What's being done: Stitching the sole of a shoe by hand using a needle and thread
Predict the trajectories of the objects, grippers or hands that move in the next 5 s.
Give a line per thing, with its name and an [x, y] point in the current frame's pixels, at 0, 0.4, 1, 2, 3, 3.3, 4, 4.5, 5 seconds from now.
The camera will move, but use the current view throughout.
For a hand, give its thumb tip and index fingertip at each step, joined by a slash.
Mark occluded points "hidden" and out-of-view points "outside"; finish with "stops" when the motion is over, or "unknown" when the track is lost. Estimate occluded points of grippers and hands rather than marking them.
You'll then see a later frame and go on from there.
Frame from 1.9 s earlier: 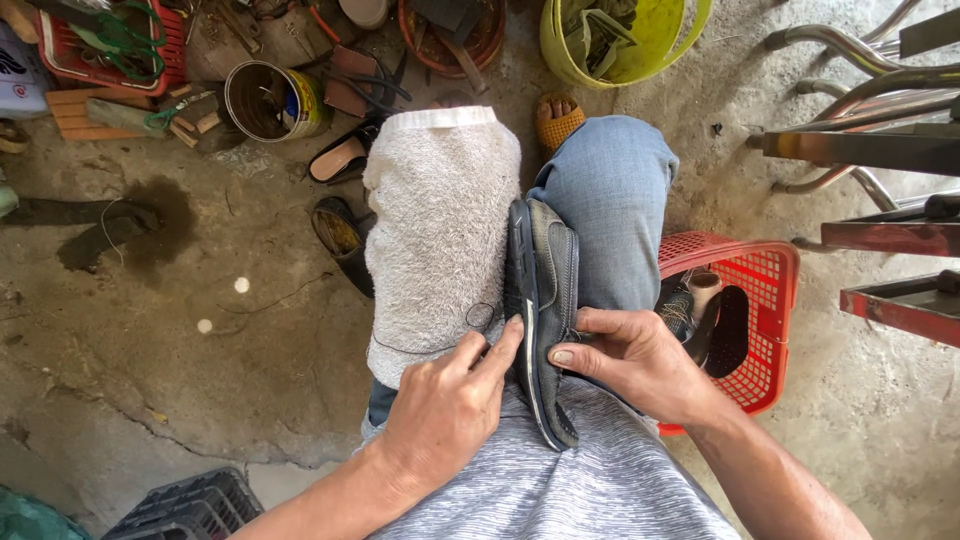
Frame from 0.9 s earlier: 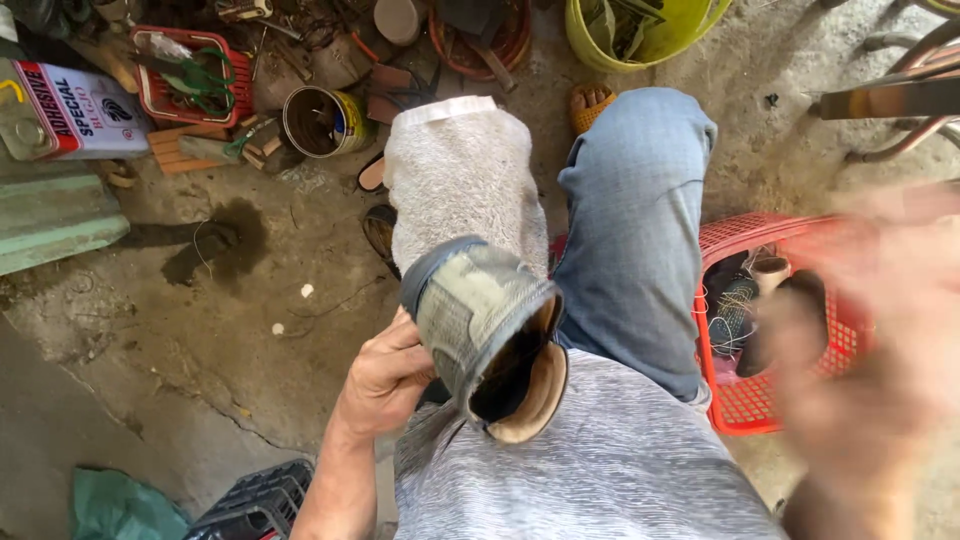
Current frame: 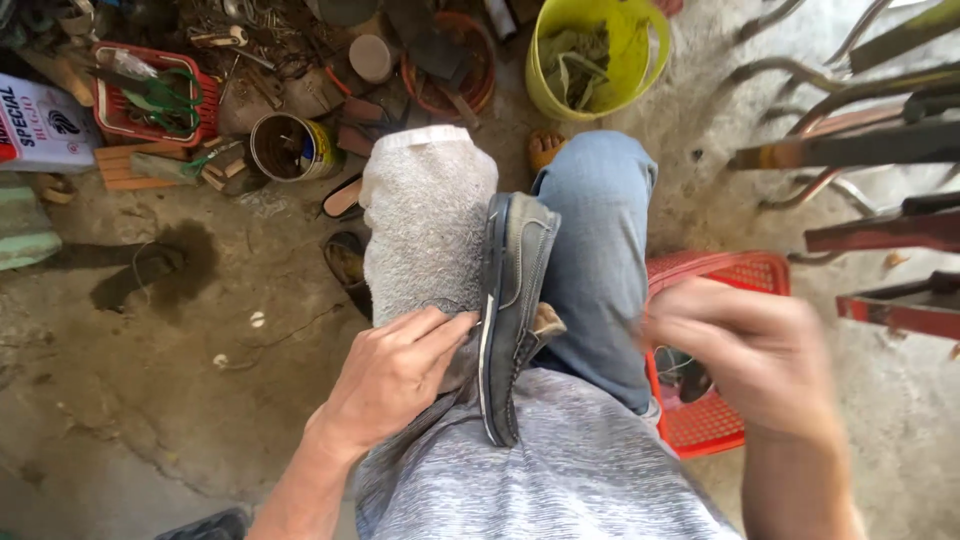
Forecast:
wooden-handled stitching awl: [468, 326] [474, 325] [476, 324] [453, 323] [435, 336] [464, 321] [402, 342] [356, 357] [408, 433]
black stitching thread: hidden [457, 305] [454, 301] hidden [452, 316] [464, 324] [424, 315] [421, 305] [403, 325]
left hand: [457, 342]/[469, 319] [456, 344]/[472, 318] [456, 339]/[472, 318] [484, 333]/[437, 337] [424, 345]/[443, 327] [471, 333]/[465, 331] [431, 370]/[376, 325] [395, 345]/[392, 343] [461, 430]/[447, 439]
right hand: [660, 332]/[649, 322] [530, 312]/[512, 311] [540, 319]/[520, 317] [544, 310]/[532, 314] [536, 315]/[518, 308] [533, 314]/[516, 314] [581, 282]/[602, 291] [499, 401]/[511, 334] [480, 409]/[490, 316]

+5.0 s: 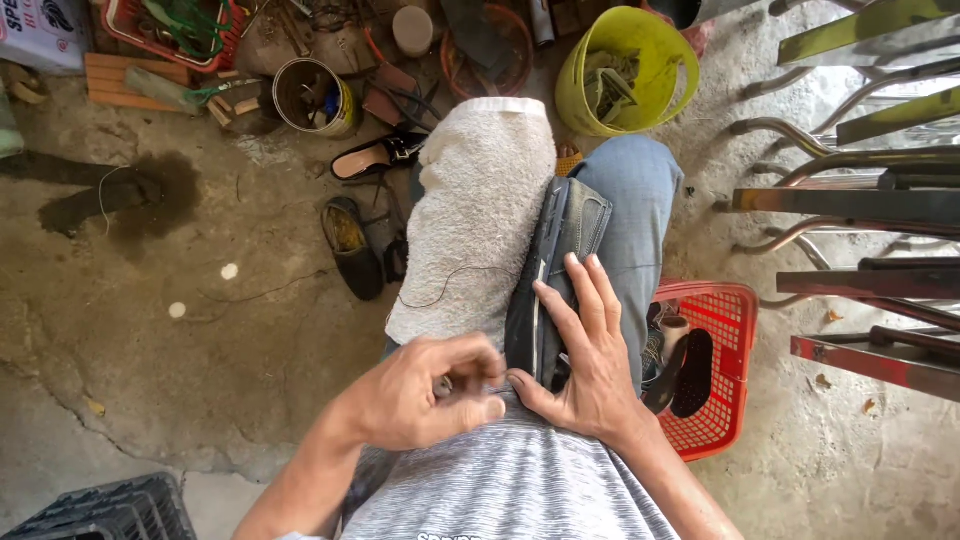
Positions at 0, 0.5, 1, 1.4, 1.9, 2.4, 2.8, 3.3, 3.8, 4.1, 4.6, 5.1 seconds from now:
black leather loafer: [559, 288] [551, 290] [557, 277] [557, 277] [557, 277] [557, 277] [557, 277] [557, 277] [557, 277] [556, 283] [611, 317] [609, 317]
wooden-handled stitching awl: [447, 386] [423, 355] [401, 326] [513, 317] [368, 377] [149, 416] [467, 358] [513, 353] [493, 347] [314, 290] [392, 305] [541, 365]
black stitching thread: [450, 282] [446, 291] [452, 294] [444, 308] [406, 325] [361, 347] [636, 295] [471, 248] [468, 244] [444, 276] [445, 287] [465, 277]
left hand: [502, 388]/[485, 396] [435, 382]/[402, 414] [397, 289]/[405, 265] [500, 293]/[511, 252] [416, 367]/[412, 366] [205, 379]/[178, 376] [474, 321]/[465, 271] [504, 306]/[518, 302] [491, 315]/[515, 305] [332, 299]/[318, 272] [407, 330]/[409, 311] [553, 375]/[594, 340]
right hand: [511, 375]/[536, 286] [545, 359]/[567, 280] [613, 308]/[627, 326] [717, 226]/[725, 231] [606, 281]/[607, 263] [648, 259]/[661, 287] [729, 239]/[711, 282] [739, 187]/[731, 222] [707, 193]/[706, 231] [562, 312]/[555, 291] [658, 327]/[623, 306] [661, 323]/[620, 305]

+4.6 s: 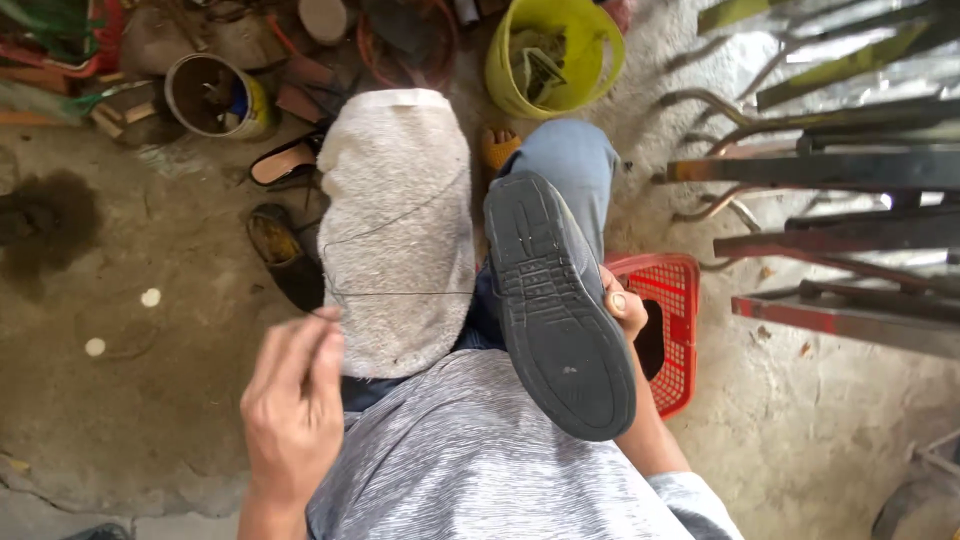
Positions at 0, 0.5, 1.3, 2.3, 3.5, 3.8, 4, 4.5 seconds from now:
black leather loafer: [555, 305] [552, 306] [511, 287] [499, 277] [502, 279] stops
wooden-handled stitching awl: [324, 318] [487, 364] [439, 335] [414, 342] [433, 319] [392, 336] stops
black stitching thread: [382, 291] [403, 278] stops
left hand: [335, 347]/[338, 325] [496, 377]/[533, 336] [437, 351]/[479, 312] [431, 338]/[470, 297] [442, 290]/[451, 279] [260, 257]/[252, 261] [269, 278]/[245, 229] [373, 376]/[380, 276]
right hand: [602, 309]/[567, 291] [604, 305]/[564, 291] [528, 316]/[520, 304] [499, 326]/[488, 294] [497, 321]/[491, 300] [545, 294]/[533, 271] [617, 248]/[619, 228] [554, 283]/[551, 263]

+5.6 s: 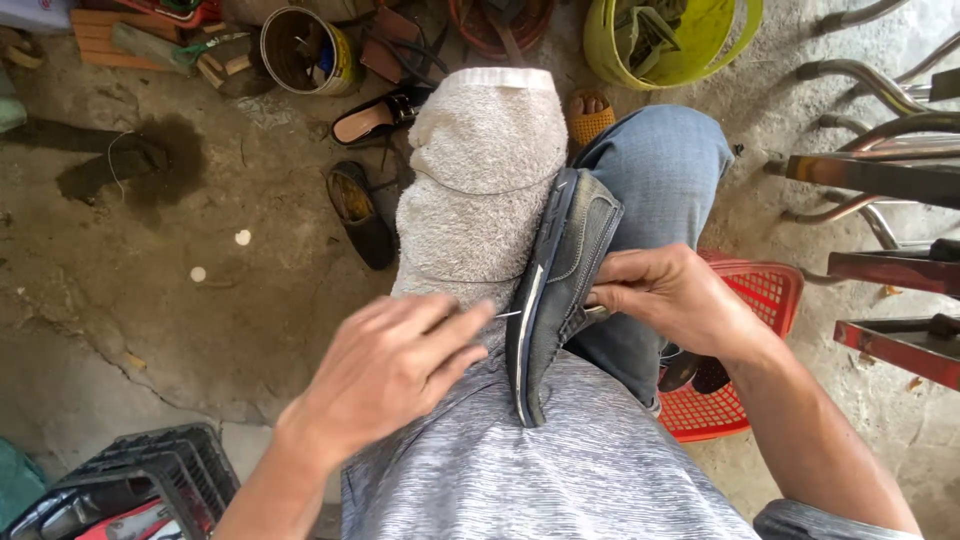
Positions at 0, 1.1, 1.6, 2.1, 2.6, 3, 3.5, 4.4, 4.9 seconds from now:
wooden-handled stitching awl: [477, 321] [472, 344] [466, 343] [496, 315] [443, 315] [435, 343] [441, 367] [248, 406] [445, 375]
left hand: [479, 355]/[489, 309] [477, 344]/[521, 317] [463, 338]/[504, 309] [513, 334]/[474, 315] [463, 341]/[412, 342] [472, 335]/[465, 315] [483, 368]/[441, 398] [287, 401]/[280, 423] [489, 369]/[452, 386]
right hand: [587, 299]/[573, 299] [578, 309]/[577, 318] [592, 306]/[583, 315] [590, 304]/[585, 317] [630, 281]/[660, 289] [759, 309]/[794, 344] [506, 388]/[526, 293] [641, 305]/[669, 299] [766, 244]/[769, 230]

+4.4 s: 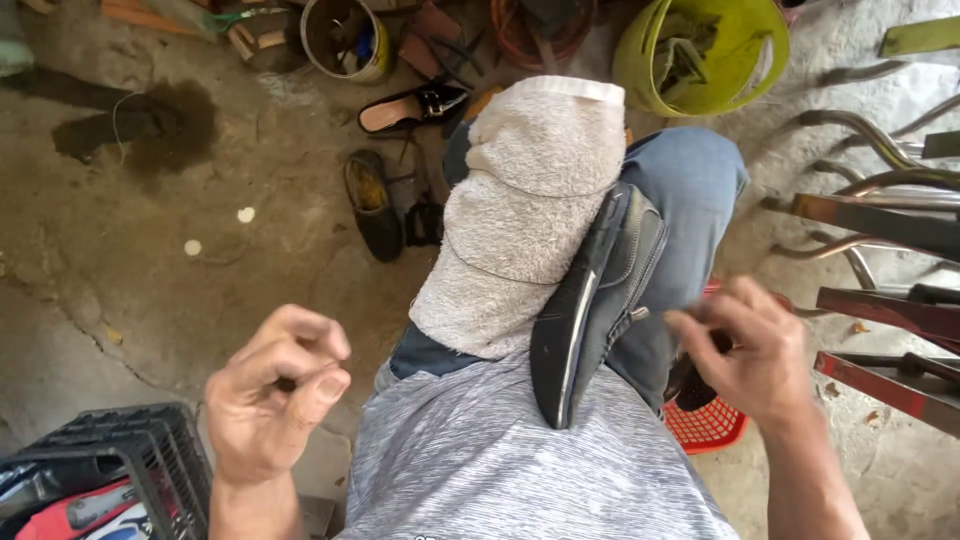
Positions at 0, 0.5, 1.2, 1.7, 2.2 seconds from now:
wooden-handled stitching awl: [288, 384] [487, 367] [436, 428] [371, 475] [525, 363]
left hand: [345, 381]/[332, 402] [543, 365]/[503, 380] [476, 377]/[427, 414] [441, 431]/[373, 458] [549, 336]/[509, 360]
right hand: [672, 319]/[698, 316] [788, 274]/[791, 261] [627, 304]/[628, 315] [661, 299]/[691, 342] [737, 273]/[724, 250]

